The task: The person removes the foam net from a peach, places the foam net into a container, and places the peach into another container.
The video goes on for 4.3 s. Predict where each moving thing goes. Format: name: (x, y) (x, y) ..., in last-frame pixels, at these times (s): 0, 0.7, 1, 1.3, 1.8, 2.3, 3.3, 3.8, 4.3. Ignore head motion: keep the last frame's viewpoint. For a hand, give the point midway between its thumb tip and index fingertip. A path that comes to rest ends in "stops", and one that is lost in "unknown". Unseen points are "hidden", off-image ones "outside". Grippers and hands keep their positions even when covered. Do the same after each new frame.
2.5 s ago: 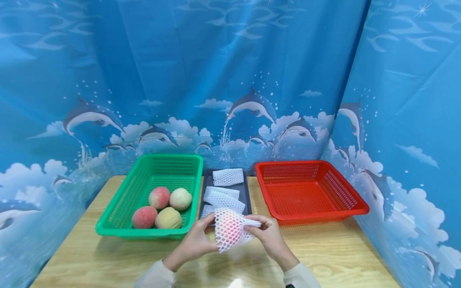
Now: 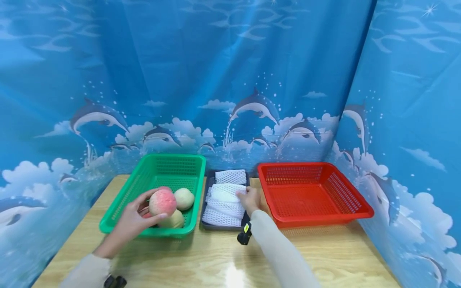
pink and cream peach: (163, 203) (159, 198) (159, 194) (158, 186) (161, 164) (167, 161) (174, 179) (180, 188) hidden
left hand: (163, 201) (157, 194) (157, 190) (157, 182) (160, 160) (167, 156) (172, 174) (178, 182) unknown
right hand: (239, 192) (237, 199) (237, 196) (239, 187) (240, 180) (240, 179) (253, 193) (257, 195) unknown

